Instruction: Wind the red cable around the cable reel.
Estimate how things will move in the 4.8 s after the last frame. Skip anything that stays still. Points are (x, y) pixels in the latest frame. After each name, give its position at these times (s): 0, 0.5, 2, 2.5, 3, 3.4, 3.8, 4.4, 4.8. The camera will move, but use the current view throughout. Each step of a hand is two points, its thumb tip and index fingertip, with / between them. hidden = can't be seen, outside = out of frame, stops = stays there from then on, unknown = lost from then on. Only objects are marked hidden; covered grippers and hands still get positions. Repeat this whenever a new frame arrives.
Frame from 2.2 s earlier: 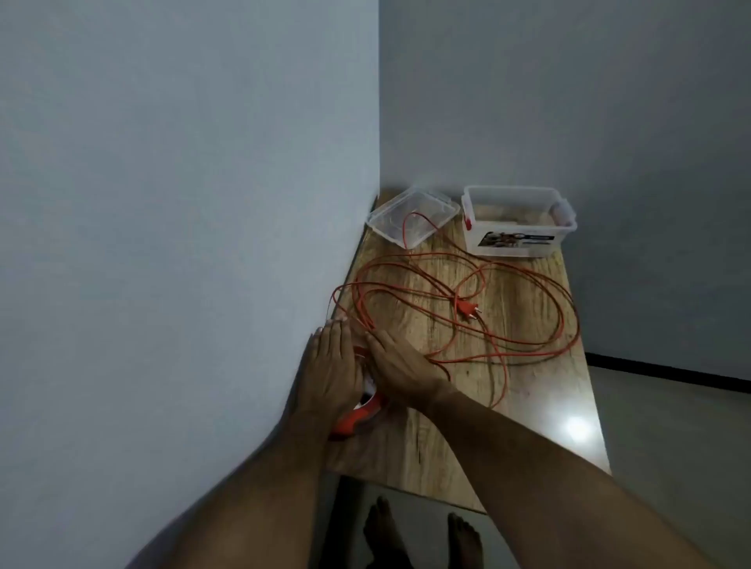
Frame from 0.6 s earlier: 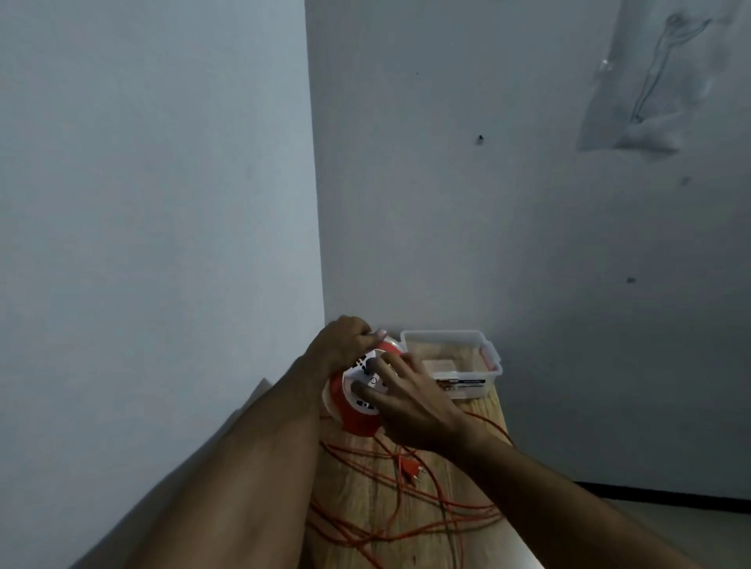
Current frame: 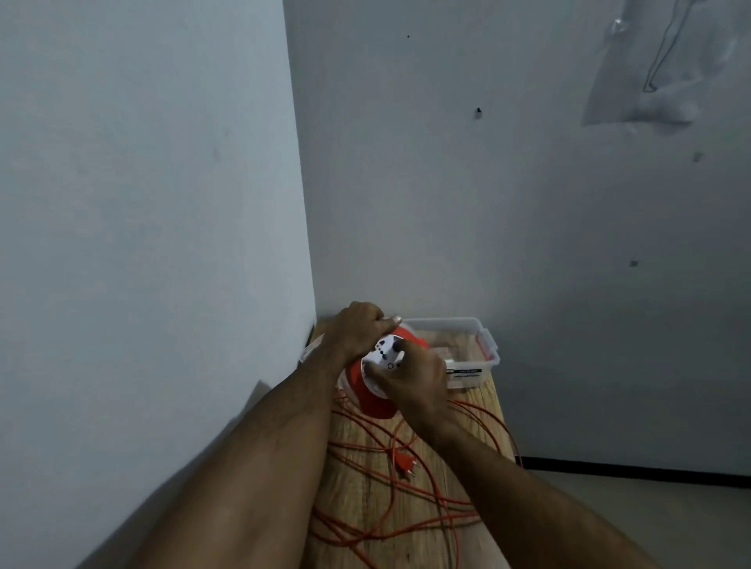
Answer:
red and white cable reel: (380, 370) (372, 371) (387, 369) (388, 363) (392, 366) (399, 361) (388, 360) (393, 368) (391, 384)
left hand: (398, 314)/(381, 336) (388, 315)/(373, 337) (405, 313)/(387, 336) (399, 306)/(382, 330) (405, 309)/(390, 332) (412, 307)/(391, 330) (401, 302)/(386, 326) (414, 317)/(389, 338) (422, 338)/(396, 345)
right hand: (367, 361)/(387, 343) (377, 408)/(362, 349) (373, 377)/(382, 339) (392, 349)/(412, 348) (369, 378)/(386, 337) (396, 337)/(422, 357) (389, 363)/(401, 335) (373, 371)/(393, 340) (393, 349)/(392, 375)

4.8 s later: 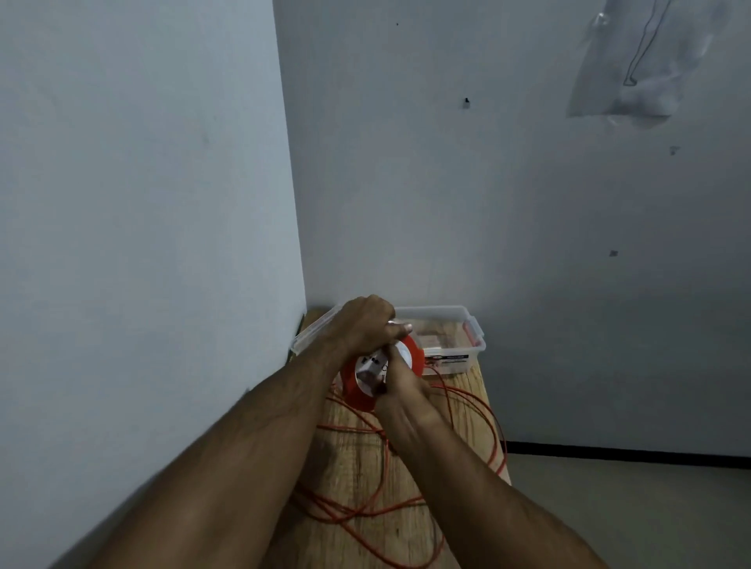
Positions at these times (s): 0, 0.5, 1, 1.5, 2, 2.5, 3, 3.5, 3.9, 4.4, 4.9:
red and white cable reel: (380, 367) (376, 363) (378, 372) (387, 360) (390, 370) (385, 357) (370, 363) (377, 357) (363, 352) (370, 358) (372, 359)
red cable with plug: (384, 452) (386, 446) (387, 449) (401, 444) (410, 446) (400, 441) (391, 441) (387, 440) stops
left hand: (410, 322)/(385, 330) (406, 308)/(381, 327) (414, 317)/(390, 331) (409, 300)/(384, 322) (426, 310)/(401, 328) (411, 300)/(384, 318) (401, 304)/(377, 323) (399, 303)/(373, 321) (382, 294)/(362, 316) (395, 300)/(373, 319) (387, 303)/(362, 323)
right hand: (382, 334)/(381, 360) (367, 392)/(362, 354) (367, 397)/(370, 349) (387, 378)/(392, 348) (396, 400)/(384, 353) (380, 336)/(401, 339) (370, 381)/(365, 332) (369, 333)/(393, 343) (369, 361)/(373, 337) (358, 364)/(367, 328) (365, 331)/(374, 349)

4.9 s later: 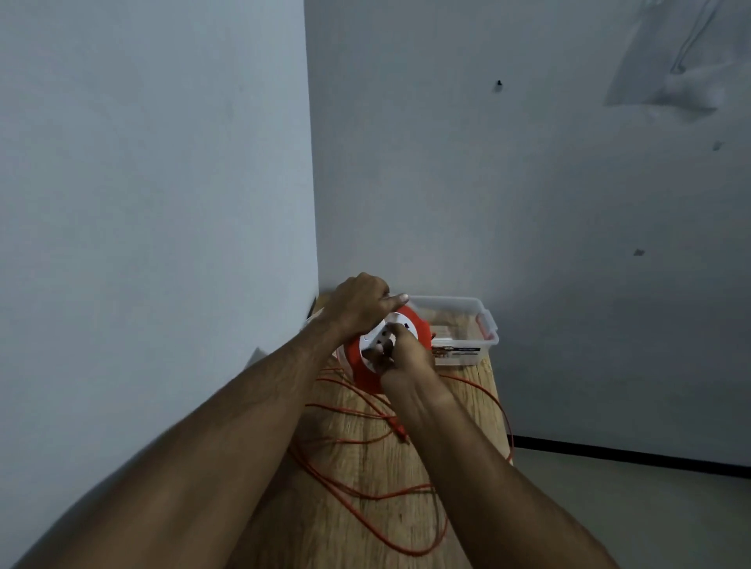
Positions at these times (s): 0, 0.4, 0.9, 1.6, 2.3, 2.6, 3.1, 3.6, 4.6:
left hand: (405, 291)/(379, 310) (401, 281)/(379, 306) (412, 288)/(381, 309) (402, 278)/(380, 305) (405, 284)/(380, 310) (412, 287)/(385, 305) (399, 276)/(379, 303) (408, 285)/(385, 305) (403, 283)/(384, 306)
right hand: (382, 317)/(388, 336) (370, 349)/(386, 310) (377, 324)/(404, 323) (369, 348)/(388, 311) (365, 337)/(393, 314) (391, 312)/(405, 338) (372, 339)/(394, 306) (380, 319)/(414, 318) (371, 331)/(394, 313)

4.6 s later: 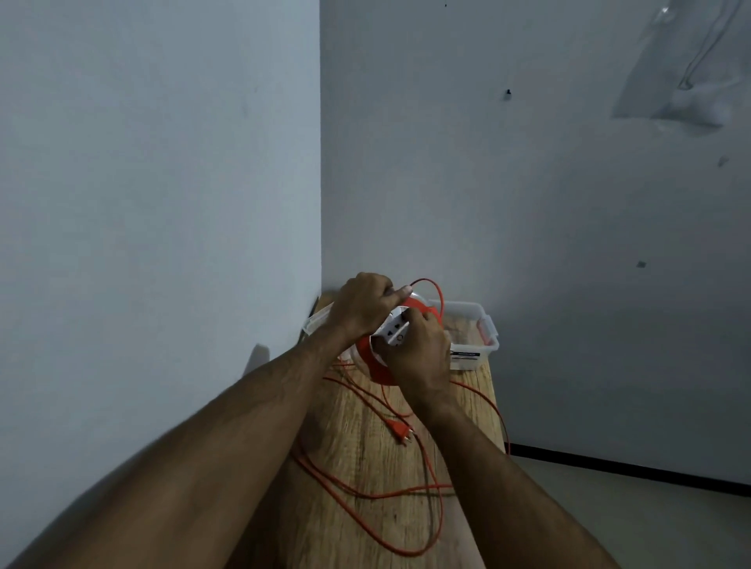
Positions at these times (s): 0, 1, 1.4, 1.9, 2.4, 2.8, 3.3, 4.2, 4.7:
left hand: (407, 284)/(387, 306) (410, 281)/(389, 305) (407, 282)/(386, 304) (393, 277)/(376, 302) (405, 280)/(386, 304) (413, 291)/(390, 304) (401, 280)/(386, 303) stops
right hand: (373, 331)/(397, 313) (378, 325)/(408, 305) (379, 317)/(410, 316) (403, 318)/(418, 317) (374, 330)/(399, 313) (401, 311)/(398, 336) (372, 337)/(402, 310) (403, 311)/(403, 333) (374, 329)/(413, 312)

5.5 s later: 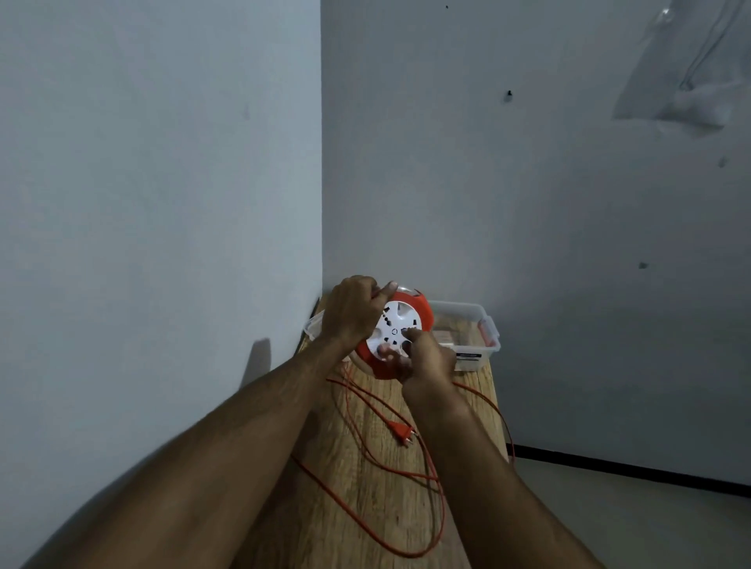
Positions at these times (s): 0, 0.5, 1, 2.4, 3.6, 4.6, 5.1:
left hand: (392, 280)/(377, 302) (403, 285)/(388, 306) (412, 294)/(393, 306) (388, 274)/(377, 298) (398, 281)/(383, 299) (405, 284)/(388, 300) (393, 275)/(381, 297)
right hand: (403, 331)/(410, 337) (376, 331)/(409, 315) (414, 314)/(403, 338) (405, 323)/(419, 321) (399, 323)/(401, 333) (394, 313)/(421, 323) (406, 320)/(422, 319)

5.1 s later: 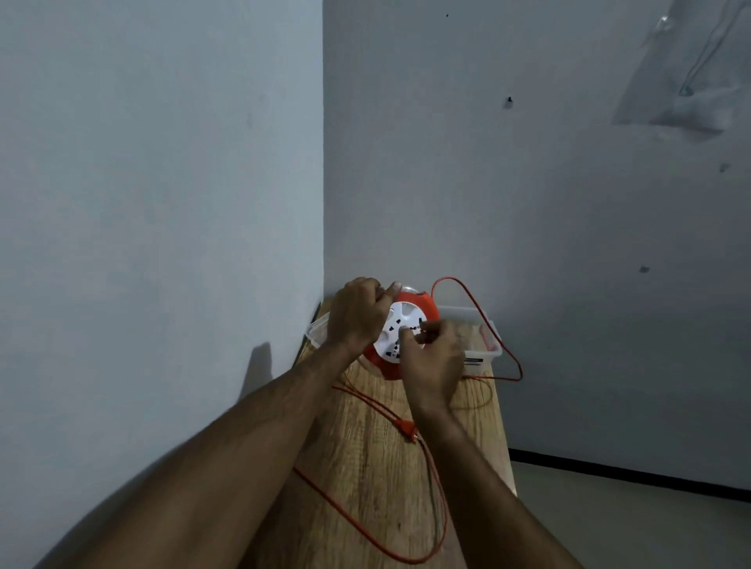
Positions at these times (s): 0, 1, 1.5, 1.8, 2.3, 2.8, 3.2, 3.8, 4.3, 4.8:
left hand: (394, 281)/(382, 302) (406, 293)/(387, 308) (389, 283)/(377, 307) (395, 287)/(383, 308) (404, 292)/(386, 310) (390, 277)/(379, 302) (401, 286)/(387, 307) (394, 292)/(379, 311) (394, 286)/(382, 307) (407, 296)/(388, 307)
right hand: (407, 326)/(422, 325) (397, 318)/(412, 339) (394, 332)/(413, 321) (376, 336)/(406, 311) (396, 321)/(416, 332) (398, 332)/(426, 320) (377, 333)/(409, 313) (401, 327)/(394, 333) (370, 330)/(408, 310) (404, 317)/(404, 335)

